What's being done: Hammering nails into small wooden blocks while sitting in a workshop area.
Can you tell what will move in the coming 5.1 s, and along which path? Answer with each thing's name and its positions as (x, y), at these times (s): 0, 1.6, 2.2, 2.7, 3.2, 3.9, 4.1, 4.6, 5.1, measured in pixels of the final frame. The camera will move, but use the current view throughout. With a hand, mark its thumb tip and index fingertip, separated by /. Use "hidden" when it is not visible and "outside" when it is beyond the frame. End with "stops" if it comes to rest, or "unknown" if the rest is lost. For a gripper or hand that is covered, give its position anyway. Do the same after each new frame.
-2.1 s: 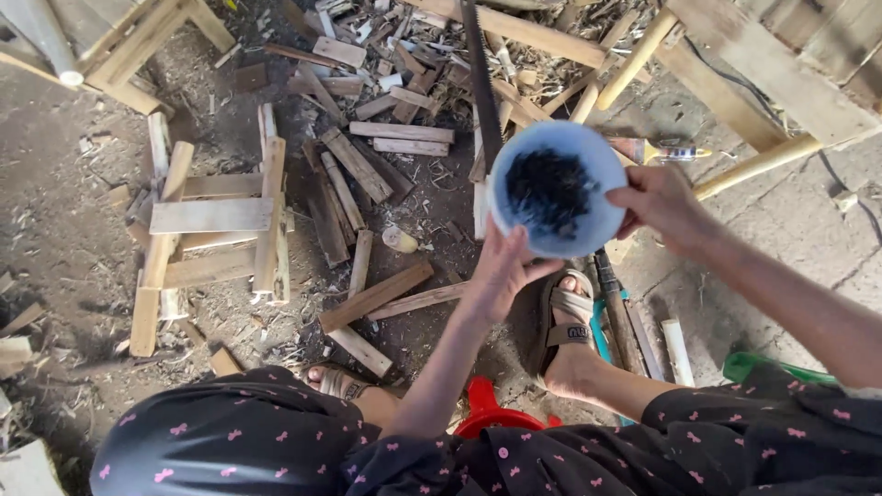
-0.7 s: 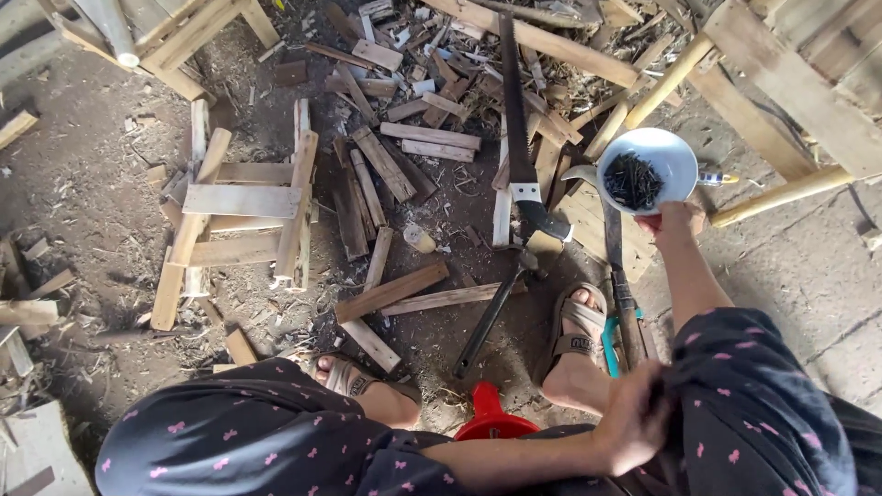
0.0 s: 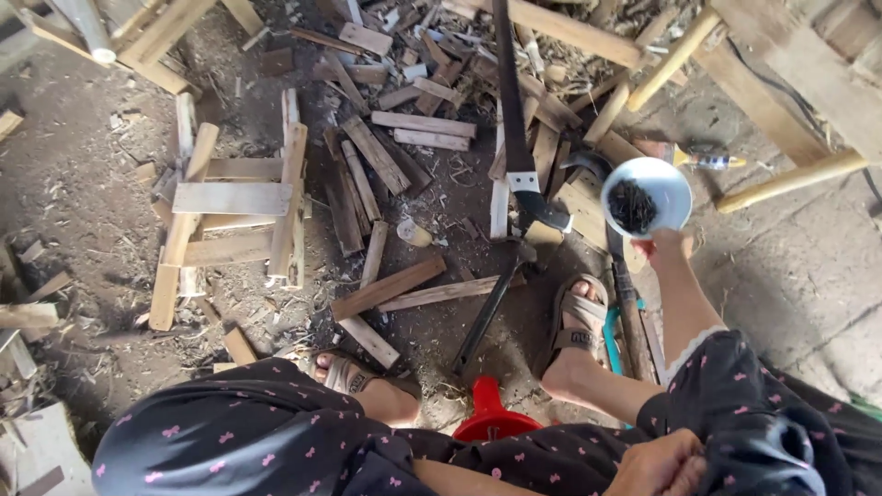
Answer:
pale blue bowl of nails: (646, 198) (593, 187) stops
left hand: (695, 462)/(703, 465) (723, 447)/(735, 425) unknown
right hand: (649, 232)/(662, 223) (801, 139)/(779, 125) (790, 120)/(781, 107) (793, 153)/(774, 140) (726, 154)/(721, 146) (730, 154)/(729, 145) (726, 153)/(723, 143) (752, 149)/(748, 141) (729, 144)/(727, 133)

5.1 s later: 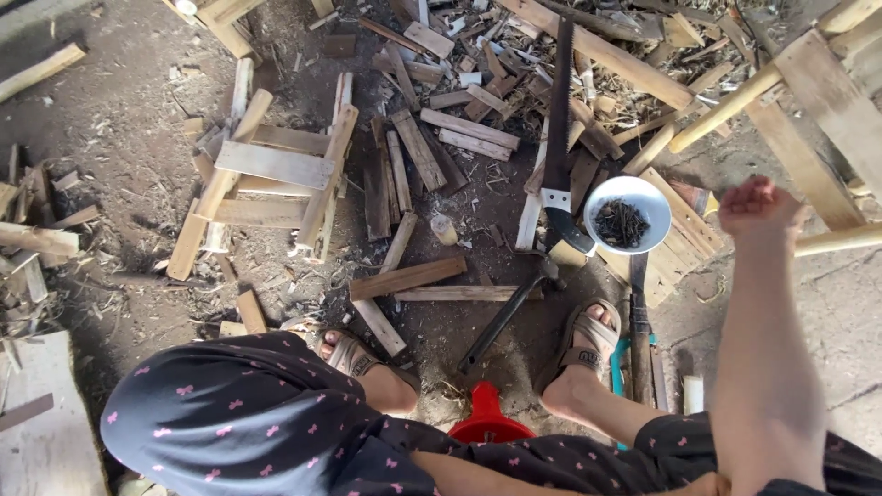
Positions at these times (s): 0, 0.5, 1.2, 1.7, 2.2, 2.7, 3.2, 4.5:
right hand: (771, 192)/(772, 181) (646, 229)/(654, 242) (603, 203)/(583, 206) (392, 341)/(386, 323) (395, 384)/(383, 395) (358, 418)/(353, 394) (350, 401)/(349, 394) (629, 234)/(635, 226)

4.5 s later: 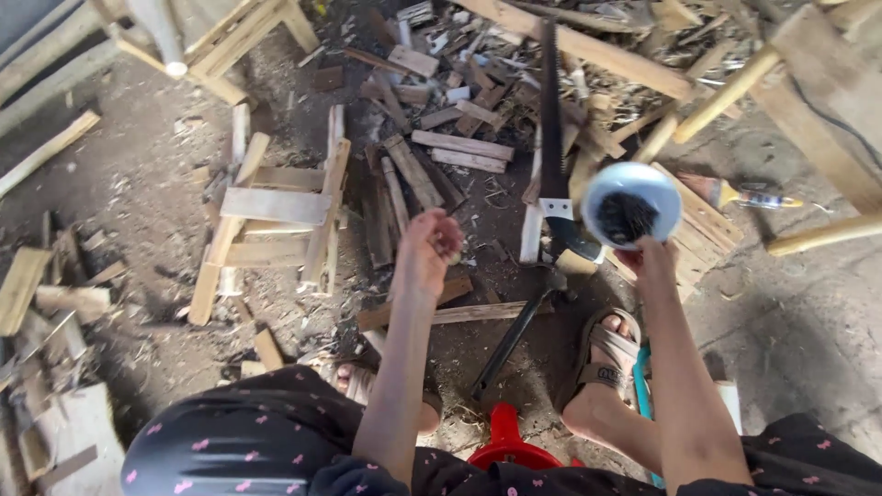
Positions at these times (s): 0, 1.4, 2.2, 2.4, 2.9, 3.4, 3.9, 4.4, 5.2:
pale blue bowl of nails: (631, 207) (595, 322) (589, 319) (593, 323) (591, 324) (592, 329) (588, 328) (586, 330) (583, 320)
left hand: (431, 216)/(440, 210) (530, 308)/(555, 233) (524, 314)/(551, 233) (528, 315)/(556, 238) (521, 312)/(555, 247) (523, 317)/(562, 245) (523, 315)/(560, 242) (527, 321)/(562, 243) (518, 316)/(553, 240)
right hand: (636, 238)/(641, 229) (615, 236)/(613, 128) (631, 258)/(623, 126) (606, 261)/(584, 151) (575, 241)/(570, 120) (611, 264)/(603, 107) (621, 240)/(607, 102) (613, 264)/(561, 158) (631, 240)/(585, 137)

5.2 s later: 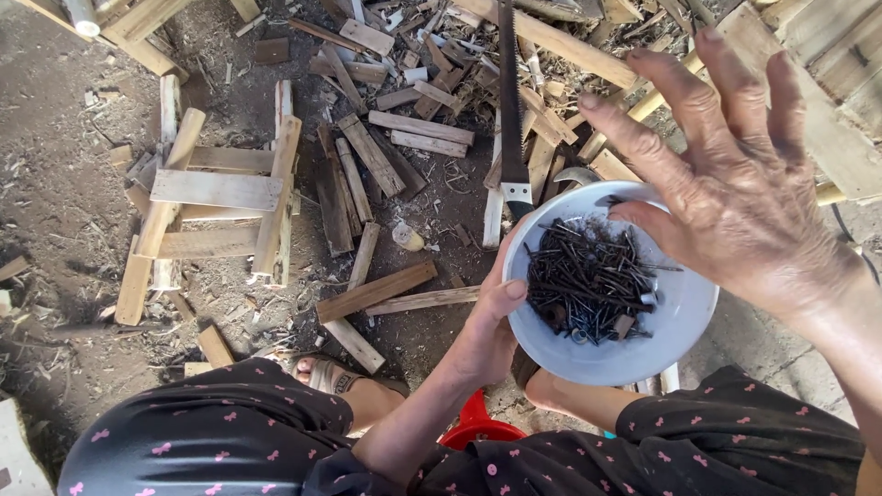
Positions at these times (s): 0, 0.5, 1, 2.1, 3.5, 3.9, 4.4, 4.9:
pale blue bowl of nails: (611, 282) (614, 290) (610, 284) (612, 279) (600, 262) (640, 226) (697, 223) (711, 233)
left hand: (521, 288)/(542, 215) (526, 290)/(554, 216) (522, 287)/(541, 221) (525, 282)/(544, 219) (523, 286)/(534, 209) (553, 245)/(563, 168) (610, 252)/(608, 154) (625, 259)/(626, 166)
right hand: (619, 212)/(593, 105) (615, 198)/(605, 186) (621, 306)/(576, 173) (662, 237)/(618, 242) (617, 210)/(641, 69) (683, 160)/(704, 43) (701, 181)/(688, 157) (706, 147)/(723, 152)

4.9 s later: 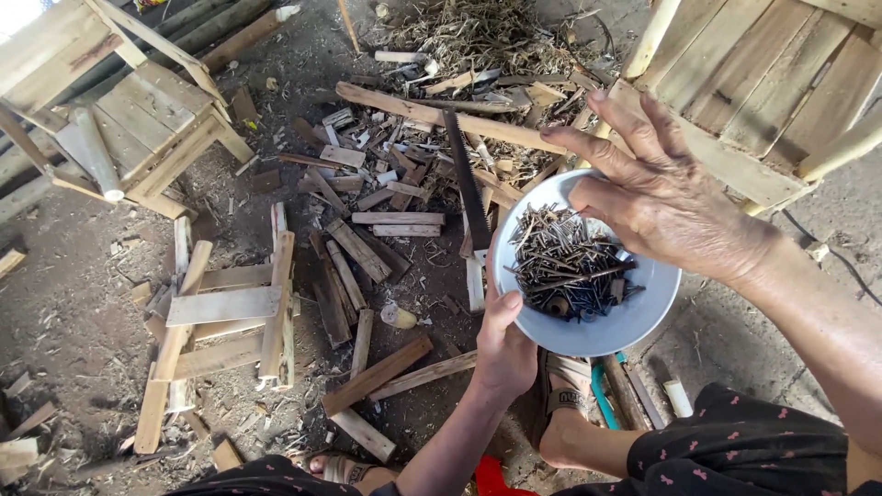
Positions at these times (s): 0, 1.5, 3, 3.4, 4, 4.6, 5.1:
pale blue bowl of nails: (586, 263) (566, 261) (774, 92) hidden hidden hidden hidden
brown wooden slat: (378, 376) (378, 376) (378, 376) (378, 376) (374, 369) (329, 359) (332, 353)
left hand: (521, 296)/(520, 225) (503, 287)/(525, 256) (350, 293)/(363, 276) (314, 321)/(310, 315) (411, 362)/(403, 342) (372, 303)/(362, 292) (376, 303)/(376, 300)
right hand: (578, 199)/(585, 201) (577, 222)/(559, 211) (840, 87)/(834, 96) (567, 394)/(560, 391) (585, 149)/(584, 152) (460, 251)/(459, 258) (407, 279)/(410, 305)

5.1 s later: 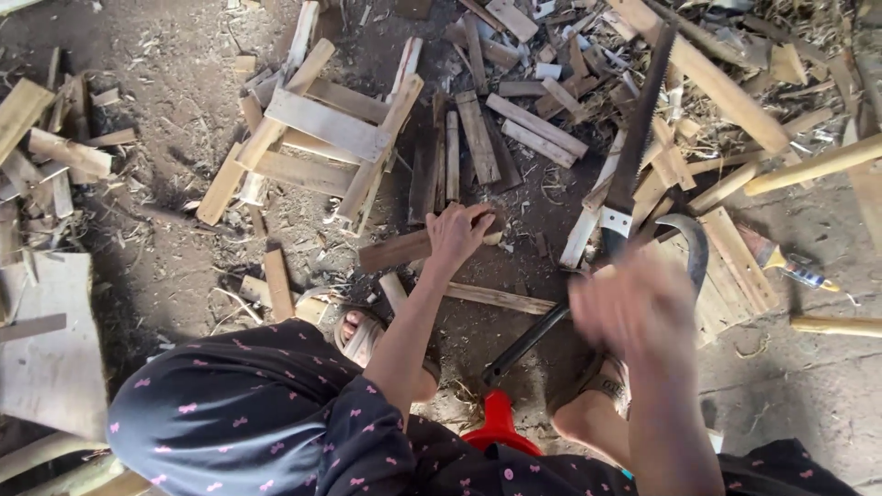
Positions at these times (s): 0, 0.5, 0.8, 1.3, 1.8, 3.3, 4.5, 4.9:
black-handled hammer: (535, 336) (535, 336) (535, 336) (535, 336) (535, 336) (535, 336) (562, 356) (584, 329)

